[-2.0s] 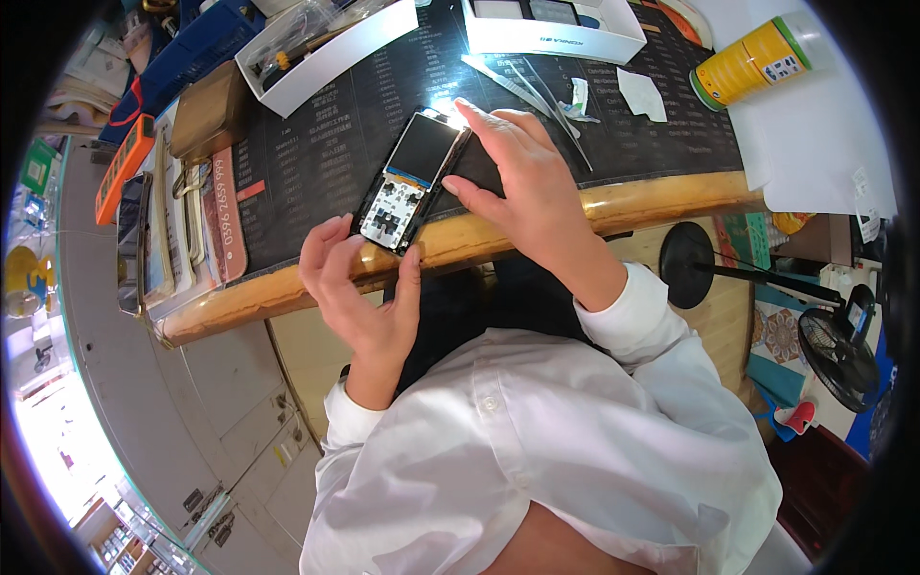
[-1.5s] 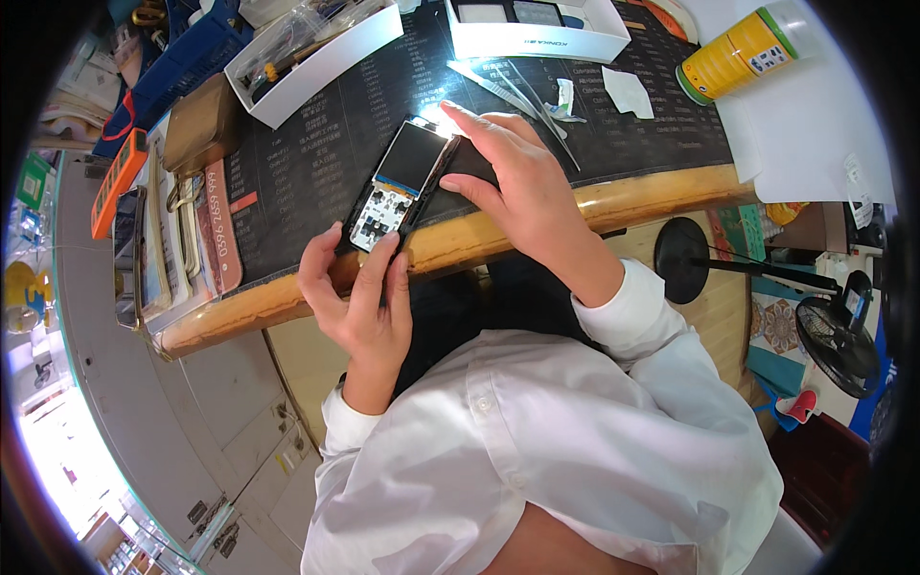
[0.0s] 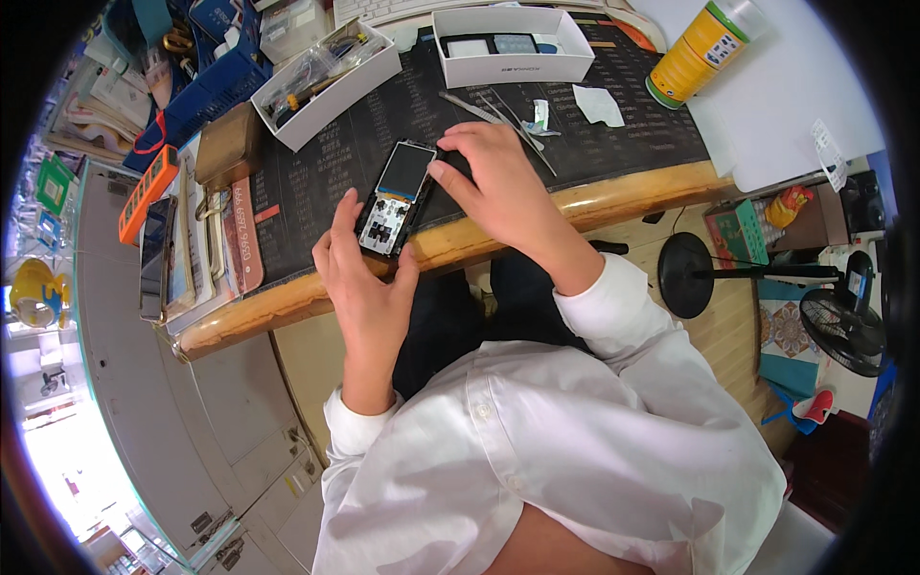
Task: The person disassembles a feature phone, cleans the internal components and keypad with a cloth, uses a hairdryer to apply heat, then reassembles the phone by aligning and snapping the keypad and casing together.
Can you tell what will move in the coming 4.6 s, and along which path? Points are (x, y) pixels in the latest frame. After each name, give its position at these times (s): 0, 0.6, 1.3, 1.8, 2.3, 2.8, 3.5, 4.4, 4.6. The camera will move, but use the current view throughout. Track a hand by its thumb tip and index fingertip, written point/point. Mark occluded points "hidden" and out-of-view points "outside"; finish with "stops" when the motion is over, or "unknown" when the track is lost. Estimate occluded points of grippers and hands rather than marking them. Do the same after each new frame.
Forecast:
feature phone body with exposed screen and circuit board: (395, 200) (416, 254) (421, 288) (419, 281) (429, 304) (436, 310) (418, 301) (416, 300) (423, 310)
white square cleaning cloth: (598, 105) (598, 105) (598, 105) (598, 105) (566, 103) (433, 250) (439, 139) stops
small white wet wipe: hidden hidden hidden hidden hidden hidden hidden (421, 299) (399, 287)
left hand: (401, 252)/(351, 194) (385, 277)/(364, 212) (417, 277)/(447, 261) (411, 266)/(435, 256) (424, 290)/(459, 276) (411, 288)/(458, 283) (377, 280)/(447, 263) (380, 282)/(423, 263) (382, 281)/(425, 261)
right hand: (431, 173)/(446, 138) (427, 211)/(441, 177) (430, 248)/(443, 212) (545, 118)/(557, 104) (570, 123)/(572, 115) (464, 281)/(435, 262) (418, 30)/(417, 25) (450, 329)/(421, 283) (435, 344)/(405, 269)

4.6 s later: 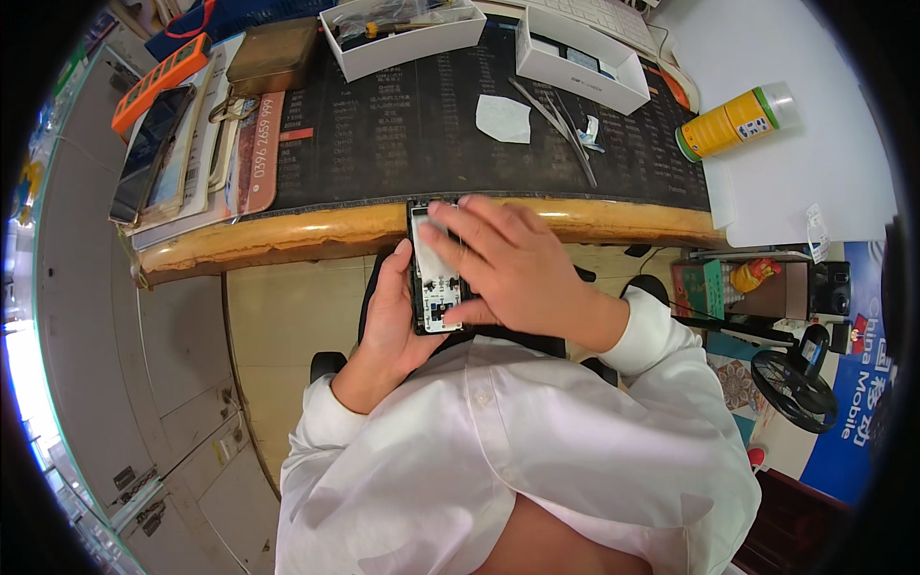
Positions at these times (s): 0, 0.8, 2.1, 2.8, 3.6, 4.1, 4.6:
white square cleaning cloth: (503, 119) (503, 119) (503, 119) (480, 126) (459, 206) (476, 158) (455, 219)
small white wet wipe: (434, 247) (446, 234) (524, 188) (615, 124) stops
right hand: (448, 316)/(439, 231) (452, 305)/(450, 218) (545, 204)/(531, 181) (495, 168)/(479, 149) (484, 263)/(446, 221) (493, 217)/(460, 173) (489, 265)/(457, 224)

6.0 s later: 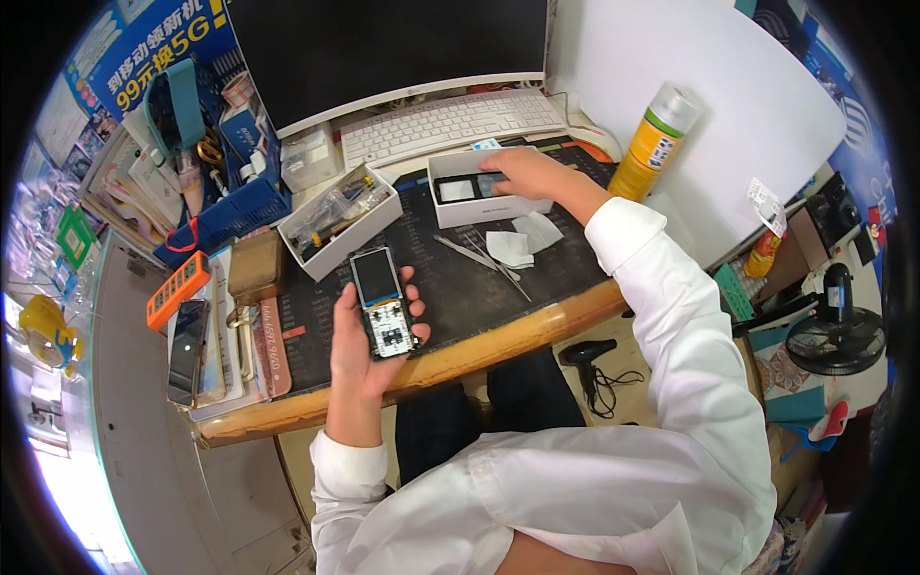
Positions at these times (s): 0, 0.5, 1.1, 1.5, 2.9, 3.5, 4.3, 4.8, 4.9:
feature phone body with exposed screen and circuit board: (382, 302) (388, 304) (379, 300) (355, 308) (361, 316) stops
black phone front casing with keypad: (471, 187) (478, 188) (449, 265) (430, 345) (446, 395) (446, 394) (430, 360) stops
white square cleaning cloth: (507, 249) (507, 249) (507, 249) (507, 249) (434, 345) (444, 366) (439, 363) (560, 219) (562, 231)
left hand: (349, 281)/(404, 270) (358, 284)/(409, 273) (351, 283)/(392, 280) (341, 289)/(329, 272) (444, 399)/(465, 386) (442, 397)/(463, 390) (406, 390)/(391, 351) (400, 394)/(389, 352) (399, 394)/(389, 353)
right hand: (494, 190)/(486, 170) (495, 195)/(493, 169) (472, 279)/(472, 255) (442, 355)/(446, 337) (463, 386)/(441, 366) (477, 398)/(456, 378) (455, 386)/(439, 364) (570, 256)/(549, 229) (570, 259)/(549, 232)

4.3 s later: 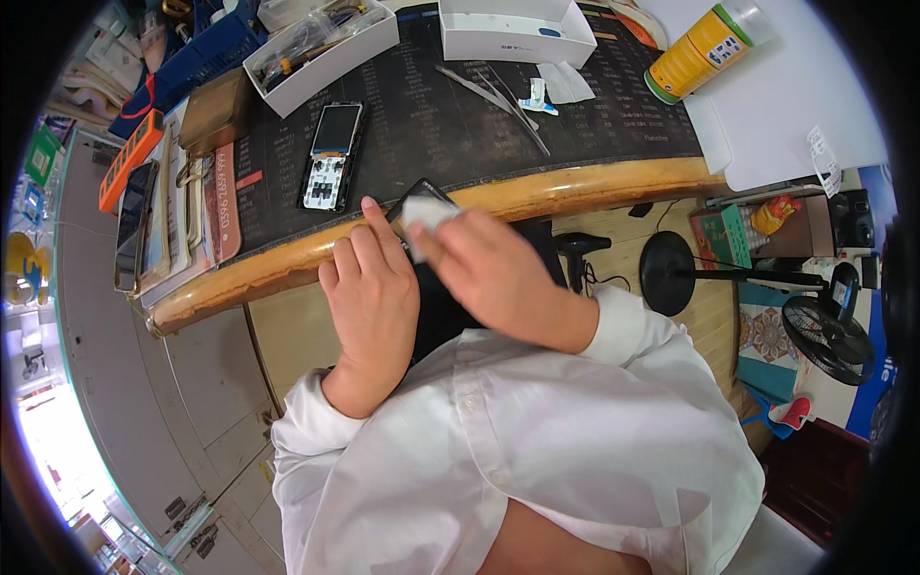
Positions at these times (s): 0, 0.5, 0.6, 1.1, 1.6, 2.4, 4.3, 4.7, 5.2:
black phone front casing with keypad: (413, 216) (417, 222) (416, 222) (411, 230) (414, 232) (418, 234) (425, 231) (421, 226) (431, 225)
white square cleaning cloth: (425, 216) (598, 77) (599, 90) (600, 100) stops
small white wet wipe: (566, 82) (566, 82) (566, 82) (566, 82) (566, 82) (566, 82) (445, 209) (424, 206) (572, 75)
left hand: (379, 252)/(365, 201) (372, 256)/(363, 202) (371, 257)/(362, 203) (370, 265)/(358, 205) (377, 275)/(357, 207) (378, 255)/(365, 206) (387, 257)/(374, 206) (389, 247)/(375, 205) (383, 253)/(375, 202)
right hand: (441, 250)/(425, 219) (600, 123)/(582, 85) (600, 125)/(581, 88) (475, 212)/(455, 191) (461, 222)/(447, 207) (436, 229)/(456, 197) (462, 255)/(434, 215) (440, 256)/(425, 237) (616, 73)/(623, 36)

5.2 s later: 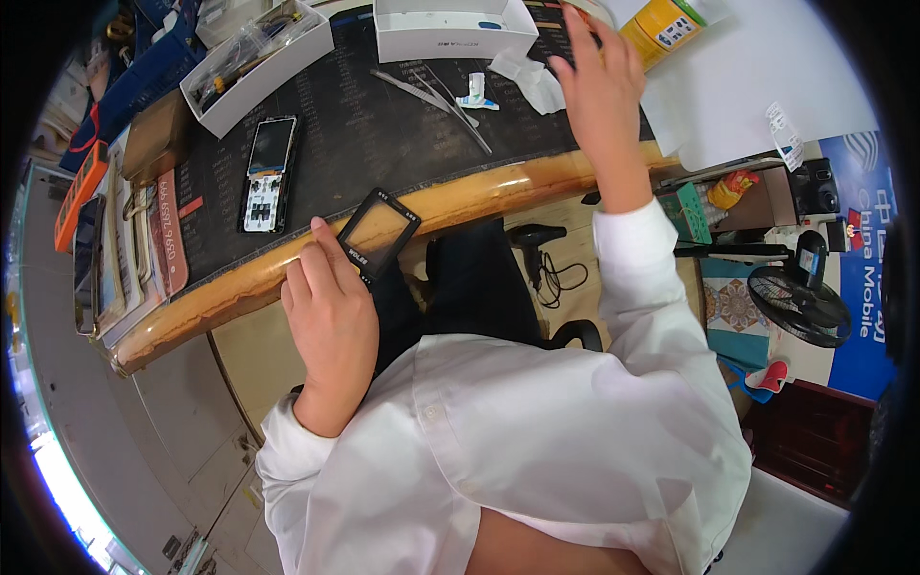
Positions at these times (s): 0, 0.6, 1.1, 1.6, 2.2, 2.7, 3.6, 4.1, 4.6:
feature phone body with exposed screen and circuit board: (269, 174) (269, 174) (269, 174) (269, 174) (269, 174) (269, 174) (270, 155) (244, 191) (281, 239)
black phone front casing with keypad: (375, 236) (371, 238) (377, 234) (368, 247) (371, 233) (374, 300) (469, 225) (475, 226) (446, 246)
white square cleaning cloth: (543, 93) (566, 47) (536, 64) (378, 209) (417, 196) (536, 77) stops
small white wet wipe: (513, 68) (542, 23) (467, 81) stops
left hand: (330, 269)/(316, 218) (330, 272)/(314, 218) (331, 267)/(317, 219) (340, 263)/(319, 217) (339, 268)/(318, 216) (355, 323)/(417, 302) (292, 172)/(233, 155) (249, 170)/(254, 172) (255, 219)/(281, 201)
right hand: (559, 61)/(567, 23) (578, 47)/(573, 46) (542, 88)/(559, 86) (391, 282)/(372, 216) (440, 216)/(419, 188) (434, 253)/(371, 181) (539, 225)/(461, 143) (540, 220)/(465, 151) (507, 229)/(433, 166)

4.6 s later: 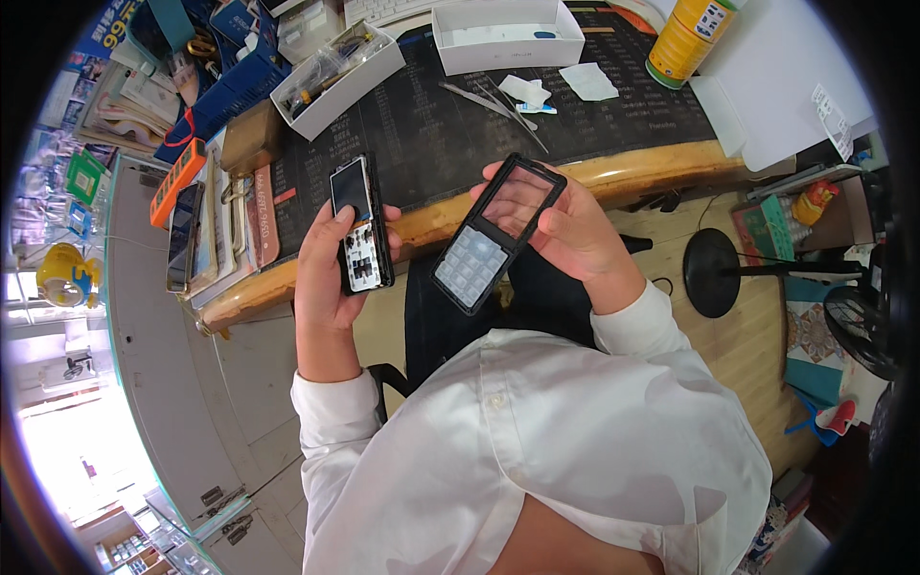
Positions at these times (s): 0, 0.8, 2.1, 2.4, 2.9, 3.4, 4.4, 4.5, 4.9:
feature phone body with exposed screen and circuit board: (361, 224) (360, 210) (394, 188) (392, 197) (372, 208) (374, 218) (346, 199) (345, 193) (349, 206)
black phone front casing with keypad: (499, 234) (459, 218) (412, 192) (409, 201) (401, 220) (410, 232) (375, 207) (380, 205) (437, 169)
left hand: (339, 207)/(363, 194) (309, 194)/(366, 170) (428, 201)/(412, 150) (421, 207)/(408, 145) (403, 229)/(411, 159) (394, 227)/(430, 176) (336, 174)/(395, 173) (331, 175)/(393, 172) (316, 184)/(369, 171)
right hand: (548, 218)/(492, 166) (492, 183)/(456, 164) (393, 172)/(425, 178) (391, 184)/(426, 182) (432, 134)/(422, 143) (452, 144)/(430, 147) (405, 169)/(396, 136) (412, 164)/(402, 129) (484, 143)/(470, 110)

